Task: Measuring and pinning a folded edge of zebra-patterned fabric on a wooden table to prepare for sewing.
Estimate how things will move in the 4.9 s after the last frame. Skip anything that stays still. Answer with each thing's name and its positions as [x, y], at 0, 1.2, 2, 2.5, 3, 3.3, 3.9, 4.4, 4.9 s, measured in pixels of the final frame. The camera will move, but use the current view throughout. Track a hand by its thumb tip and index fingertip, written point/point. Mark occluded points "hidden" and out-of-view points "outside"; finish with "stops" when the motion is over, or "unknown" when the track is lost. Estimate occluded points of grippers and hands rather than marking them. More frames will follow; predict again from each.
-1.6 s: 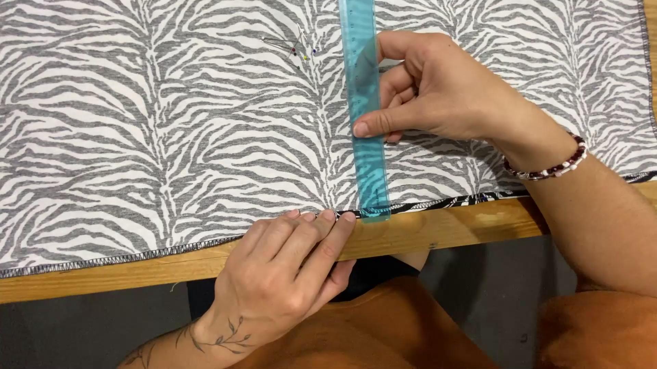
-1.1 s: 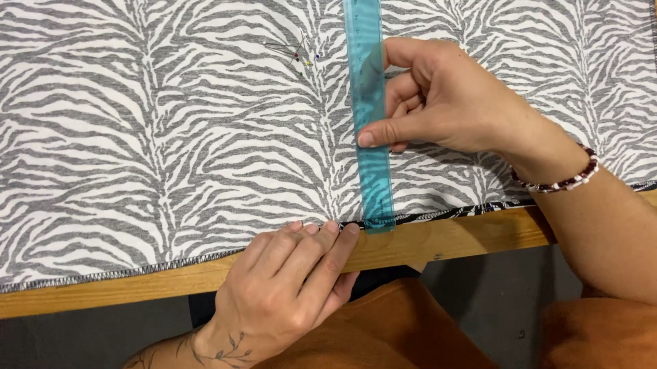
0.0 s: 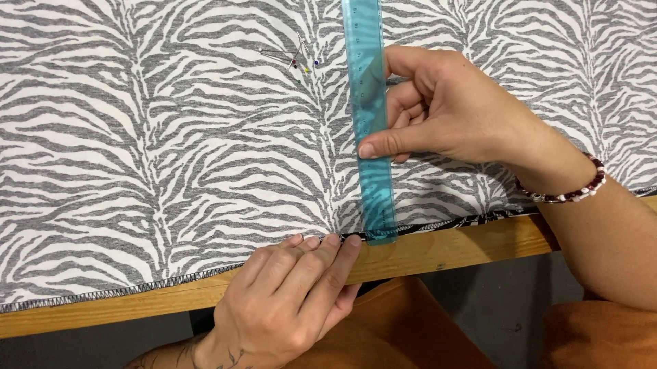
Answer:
translucent blue ruler: [370, 115] [472, 74] stops
blue-headed pin: [313, 58] [313, 58] [383, 202] [378, 239] [373, 238] [364, 237] [371, 237] [361, 235] [362, 238]
left hand: [353, 273]/[355, 241] [356, 276]/[352, 245] [356, 280]/[349, 250] [355, 275]/[350, 251] [351, 275]/[352, 251] [353, 277]/[345, 253] [351, 274]/[348, 249] [350, 276]/[348, 246] [345, 273]/[330, 259]
right hand: [365, 158]/[389, 114] [377, 44]/[390, 5] [402, 198]/[395, 204] [397, 238]/[401, 254] [388, 240]/[387, 243] [374, 237]/[375, 239] [400, 241]/[396, 256] [380, 240]/[384, 247] [373, 239]/[379, 241]

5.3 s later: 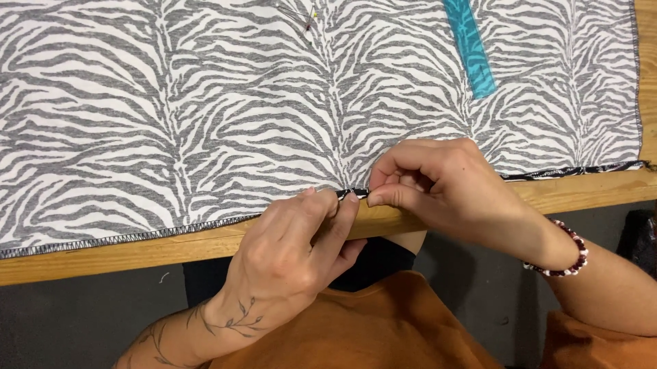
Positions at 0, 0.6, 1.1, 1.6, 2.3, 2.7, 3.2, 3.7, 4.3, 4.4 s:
zebra-patterned fabric: [320, 96] [319, 97] [321, 91] [313, 106] [334, 94] [329, 94] [297, 96] [279, 96] [235, 94] [231, 94]
left hand: [358, 227]/[352, 199] [353, 225]/[348, 201] [357, 232]/[370, 191] [289, 231]/[293, 214] [257, 202]/[299, 202] [254, 202]/[295, 205] [263, 209]/[287, 209] [234, 215]/[258, 207] [205, 208]/[229, 209] [206, 214]/[227, 211]
right hand: [369, 196]/[380, 194] [373, 220]/[392, 175] [389, 209]/[387, 188] [392, 223]/[401, 151] [397, 212]/[411, 139] [358, 238]/[340, 220] [349, 230]/[330, 207] [322, 230]/[305, 207] [319, 219]/[273, 202] [334, 208]/[267, 202]

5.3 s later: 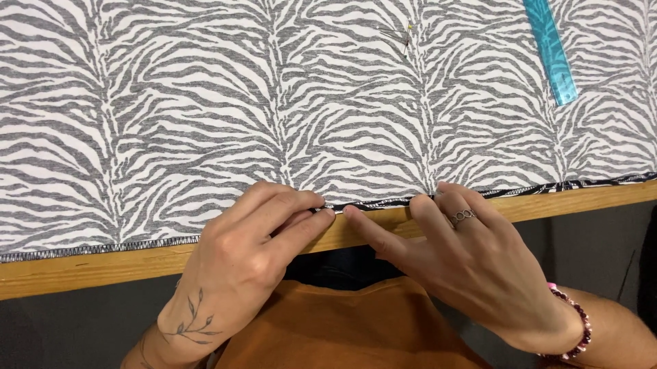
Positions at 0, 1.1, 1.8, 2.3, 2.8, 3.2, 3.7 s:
translucent blue ruler: [549, 47] [457, 75] [347, 104] stops
zebra-patterned fabric: [334, 106] [329, 105] [313, 111] [313, 101] stops
right hand: [426, 207]/[351, 205] [504, 19]/[487, 3] [333, 117]/[334, 84] [332, 118]/[346, 87] [331, 120]/[364, 86] [331, 120]/[379, 80] [331, 118]/[364, 87]

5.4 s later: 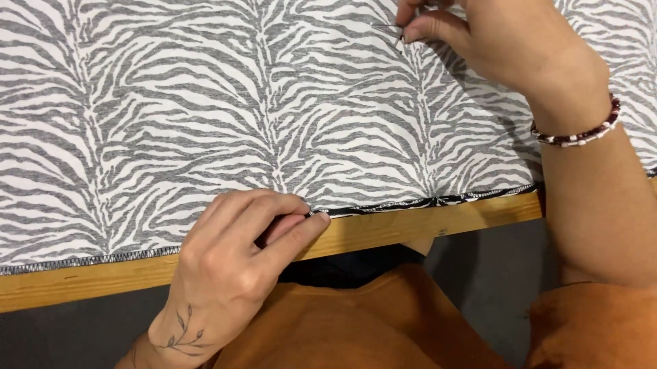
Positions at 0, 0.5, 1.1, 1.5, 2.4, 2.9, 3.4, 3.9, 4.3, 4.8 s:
zebra-patterned fabric: [328, 108] [337, 115] [325, 117] [321, 115] [316, 119] [310, 123] [303, 122] [312, 115] [358, 106] [350, 104]
white-headed pin: [403, 34] [418, 42] [358, 233] [346, 219] [347, 215] [347, 216] [335, 217] hidden hidden hidden
left hand: [287, 207]/[321, 213] [291, 205]/[322, 216] [289, 210]/[316, 223] [281, 207]/[317, 219] [295, 220]/[315, 226] [286, 221]/[304, 230] [289, 223]/[303, 232] [292, 240]/[310, 226] [297, 232]/[310, 229] [286, 225]/[317, 227]
right hand: [407, 28]/[408, 23] [423, 40]/[429, 23] [372, 240]/[362, 240] [359, 225]/[355, 219] [365, 217]/[365, 226] [356, 224]/[364, 221] [345, 215]/[349, 216] [333, 234]/[356, 206] [356, 207]/[376, 200] [391, 182]/[391, 121]

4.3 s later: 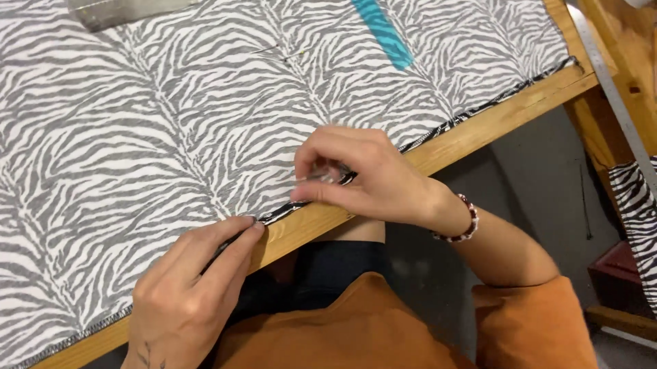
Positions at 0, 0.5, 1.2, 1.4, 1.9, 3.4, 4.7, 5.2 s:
zebra-patterned fabric: [257, 115] [254, 116] [248, 117] [249, 120] [210, 141] [168, 157] [141, 161] [143, 156]
left hand: [249, 235]/[259, 228] [238, 233]/[265, 224] [244, 236]/[249, 219] [240, 239]/[247, 220] [179, 255]/[191, 248] [113, 284]/[159, 270] [134, 299]/[137, 287] [135, 296]/[142, 282]
right hand: [290, 195]/[302, 183] [317, 167]/[297, 118] [286, 235]/[271, 227] [286, 242]/[267, 227] [279, 241]/[258, 226] [258, 246]/[214, 241] [257, 236]/[167, 272] unknown

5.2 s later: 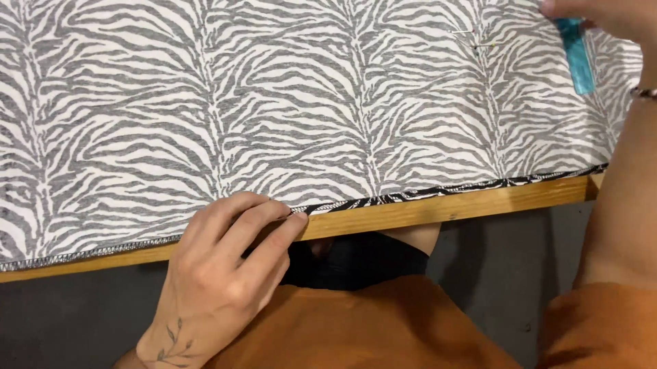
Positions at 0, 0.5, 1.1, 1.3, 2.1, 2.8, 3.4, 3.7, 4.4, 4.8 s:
translucent blue ruler: hidden hidden [306, 110] [306, 110] [299, 108] [294, 106] [244, 54] stops
zebra-patterned fabric: [344, 103] [319, 108] [312, 109] [312, 110] [317, 107] [318, 107] [318, 109] [318, 109] [326, 88] [314, 88]
red-headed pin: [462, 32] [462, 32] [462, 32] [462, 32] [462, 32] [462, 32] [464, 36] [465, 38] [430, 49] [312, 215]
left hand: [286, 228]/[300, 218] [283, 235]/[291, 225] [296, 236]/[287, 230] stops

